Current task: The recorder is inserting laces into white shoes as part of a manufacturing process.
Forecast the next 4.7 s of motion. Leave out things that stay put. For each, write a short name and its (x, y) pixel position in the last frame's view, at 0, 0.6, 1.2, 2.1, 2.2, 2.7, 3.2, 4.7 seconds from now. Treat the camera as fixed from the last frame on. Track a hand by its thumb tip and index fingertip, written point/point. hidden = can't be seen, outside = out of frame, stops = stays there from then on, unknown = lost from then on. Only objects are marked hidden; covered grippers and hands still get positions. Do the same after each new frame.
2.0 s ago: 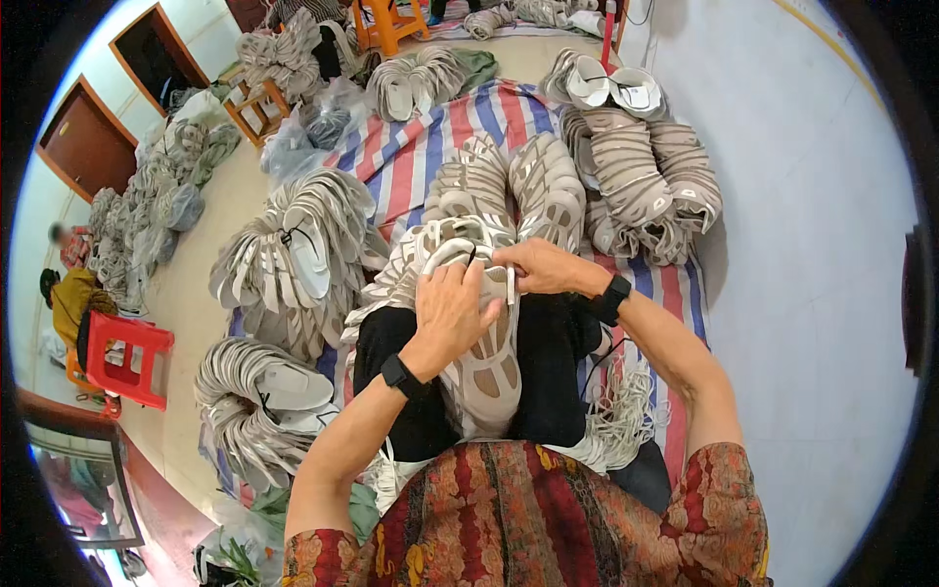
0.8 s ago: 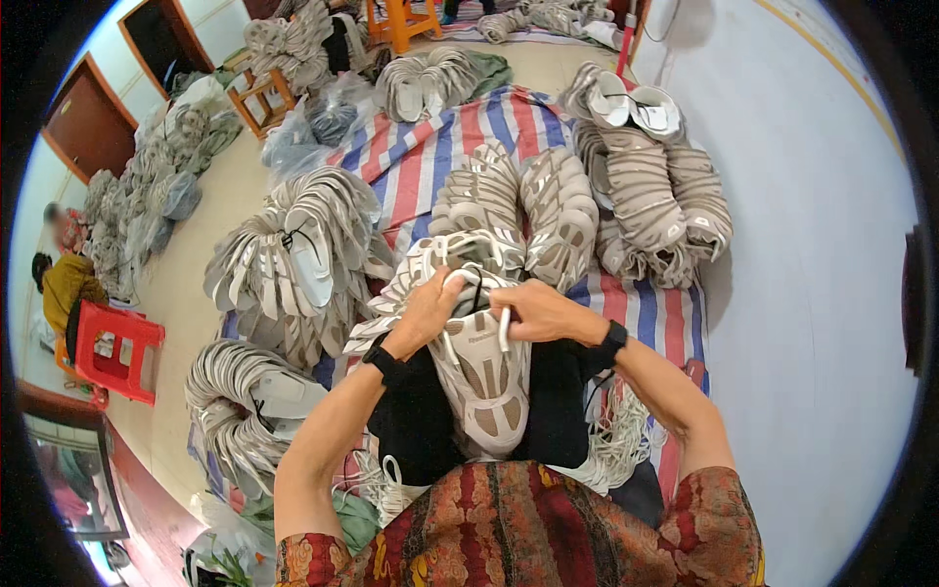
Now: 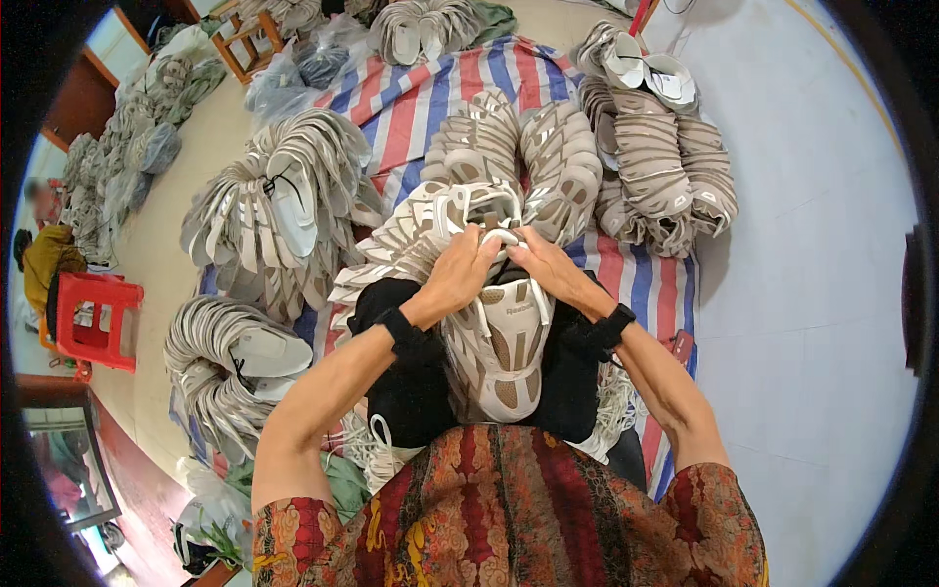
flat white shoelace: hidden hidden hidden hidden hidden hidden (586, 388) (524, 395)
left hand: (491, 236)/(479, 241) (505, 295)/(482, 233) (496, 527)/(509, 510) (467, 518)/(476, 511) (433, 494)/(437, 486) (404, 454)/(400, 425) (477, 448)/(485, 458) (523, 397)/(513, 397)
right hand: (508, 246)/(510, 239) (522, 257)/(508, 230) (538, 432)/(540, 420) (526, 453)/(526, 447) (529, 455)/(529, 450) (549, 452)/(550, 452) (690, 321)/(683, 326) (531, 412)/(530, 383)

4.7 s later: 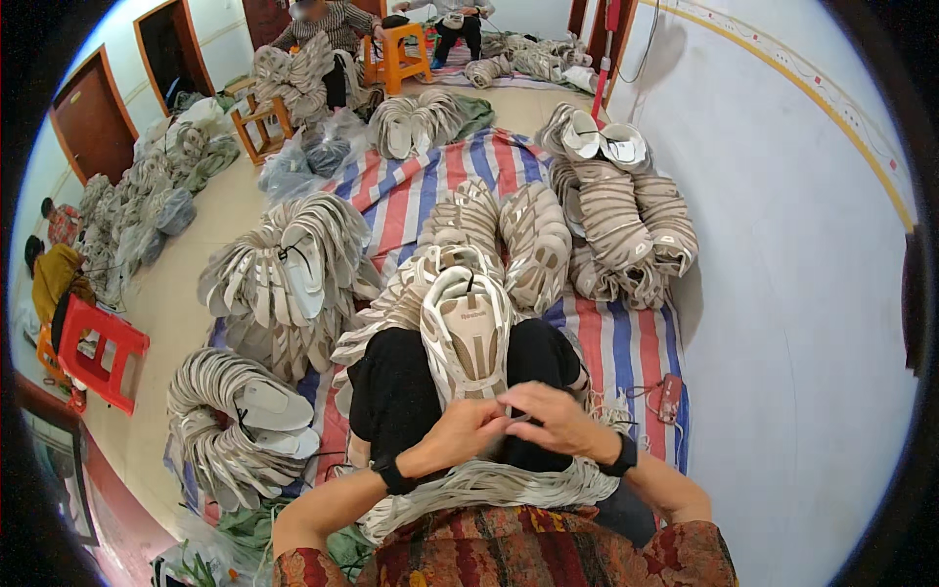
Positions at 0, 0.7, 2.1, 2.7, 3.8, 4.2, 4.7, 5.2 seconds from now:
flat white shoelace: (506, 415) (510, 299) (517, 371) (496, 378) (484, 376) stops
left hand: (507, 419)/(499, 422) (449, 286)/(453, 294) (454, 324)/(433, 294) (449, 357)/(424, 357) (474, 369)/(446, 371) (471, 370)/(447, 369) (462, 383)/(447, 390) (462, 377)/(448, 386)
right hand: (514, 427)/(510, 399) (517, 302)/(511, 307) (524, 373)/(522, 372) (508, 378)/(506, 373) (493, 376)/(498, 373) (487, 373)/(491, 373) (500, 374)/(501, 371) (494, 373)/(498, 368)

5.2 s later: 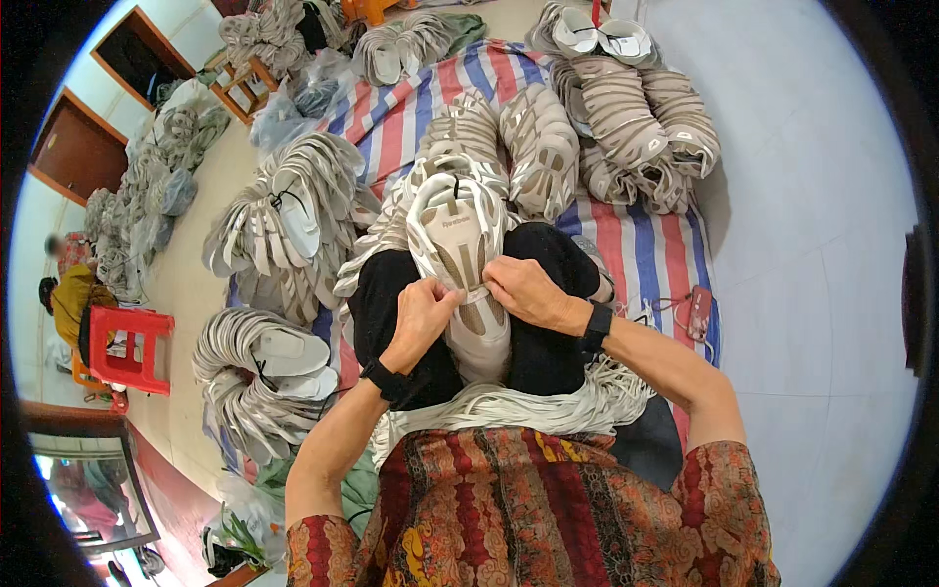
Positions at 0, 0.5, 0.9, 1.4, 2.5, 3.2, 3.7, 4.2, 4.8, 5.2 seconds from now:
flat white shoelace: (477, 292) (471, 291) (471, 295) (470, 294) (480, 287) (472, 286) (481, 295) (493, 304) (479, 301) (479, 283)
left hand: (458, 293)/(445, 304) (456, 293)/(444, 305) (458, 299)/(457, 292) (453, 296)/(451, 290) (437, 293)/(423, 313) (211, 401)/(206, 412) (179, 476)/(180, 482) (144, 524)/(144, 526) (146, 489)/(148, 484) (260, 310)/(264, 295)
right hand: (490, 284)/(494, 279) (483, 287)/(487, 285) (483, 290)/(487, 286) (480, 292)/(487, 287) (527, 276)/(532, 286) (784, 278)/(782, 290) (866, 361)/(868, 370) unknown

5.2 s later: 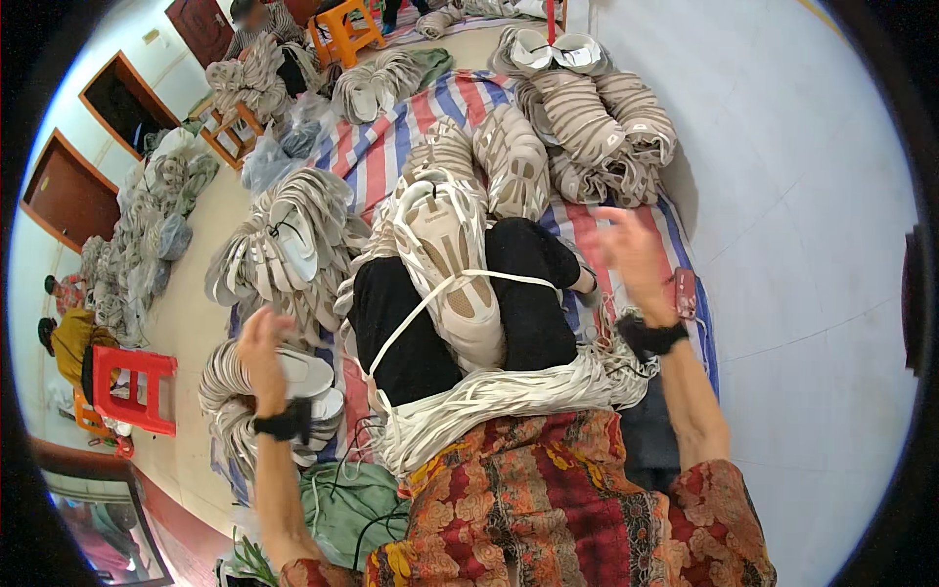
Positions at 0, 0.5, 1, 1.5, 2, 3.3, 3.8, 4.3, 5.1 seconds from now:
flat white shoelace: (467, 273) (465, 278) (467, 280) (466, 281) (461, 279) (459, 278) (467, 294) (469, 298) (458, 301)
left hand: (265, 318)/(267, 306) (445, 232)/(455, 238) (465, 255)/(461, 262) (466, 258)/(458, 266) (445, 241)/(451, 246) (386, 238)/(386, 225) (420, 290)/(425, 288) (424, 296)/(428, 293) (450, 302)/(455, 310)
right hand: (612, 231)/(604, 215) (485, 271)/(483, 272) (481, 276)/(479, 277) (483, 276)/(482, 282) (477, 266)/(474, 251) (493, 264)/(486, 253) (509, 299)/(502, 284) (503, 300)/(503, 289) (456, 277)/(459, 273)

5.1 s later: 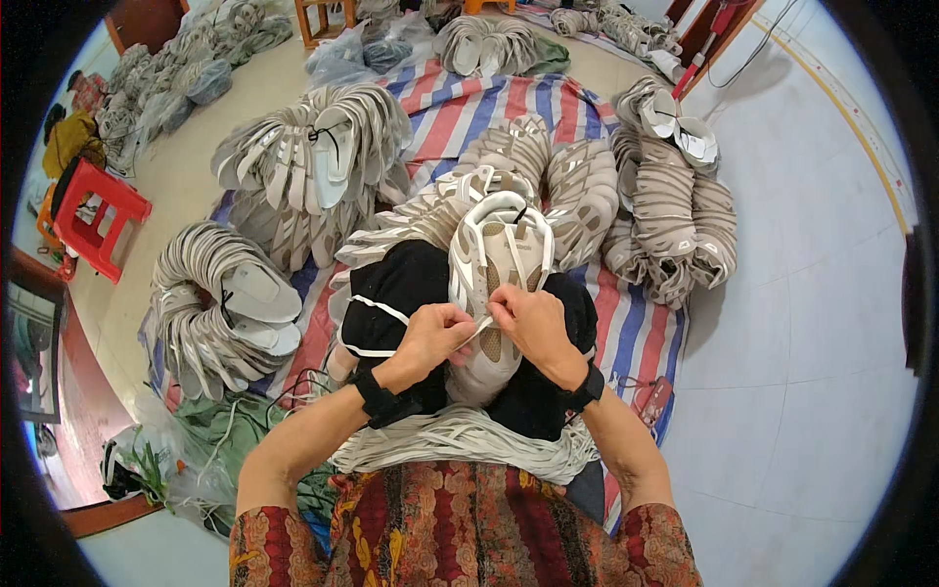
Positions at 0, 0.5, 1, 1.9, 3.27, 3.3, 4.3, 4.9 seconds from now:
flat white shoelace: (481, 327) (486, 324) (486, 323) (478, 318) (500, 311) (503, 307) (493, 302) (486, 290)
left hand: (473, 324)/(472, 332) (478, 322)/(471, 330) (476, 320)/(471, 330) (473, 319)/(476, 293) (488, 289)/(492, 272) (493, 270)/(496, 252) (479, 189)/(491, 194) (477, 187)/(489, 183)
right hand: (494, 305)/(497, 301) (502, 316)/(495, 311) (499, 314)/(487, 308) (493, 316)/(495, 311) (527, 233)/(528, 226) (531, 205)/(535, 199) (517, 198)/(515, 204) (495, 212)/(492, 218)

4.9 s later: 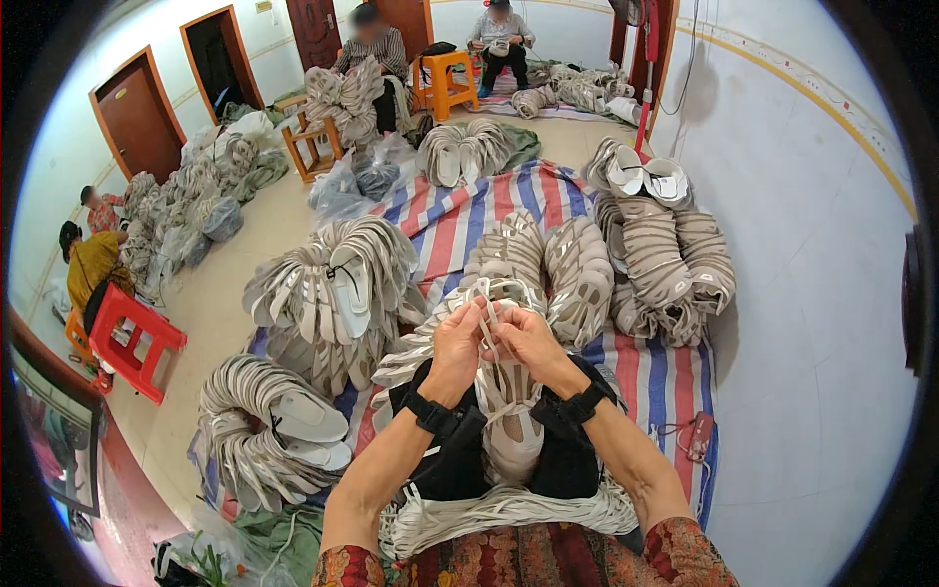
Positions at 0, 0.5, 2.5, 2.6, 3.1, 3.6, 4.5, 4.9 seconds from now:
tied bundle of beige and white shoe uppers: (494, 370) (494, 370) (496, 350) stops
flat white shoelace: (503, 389) (505, 385) (493, 425) stops
left hand: (477, 305)/(487, 298) (485, 307)/(493, 299) (483, 409)/(476, 390) stops
right hand: (496, 322)/(495, 328) (493, 322)/(485, 328) (497, 397)/(505, 400) stops

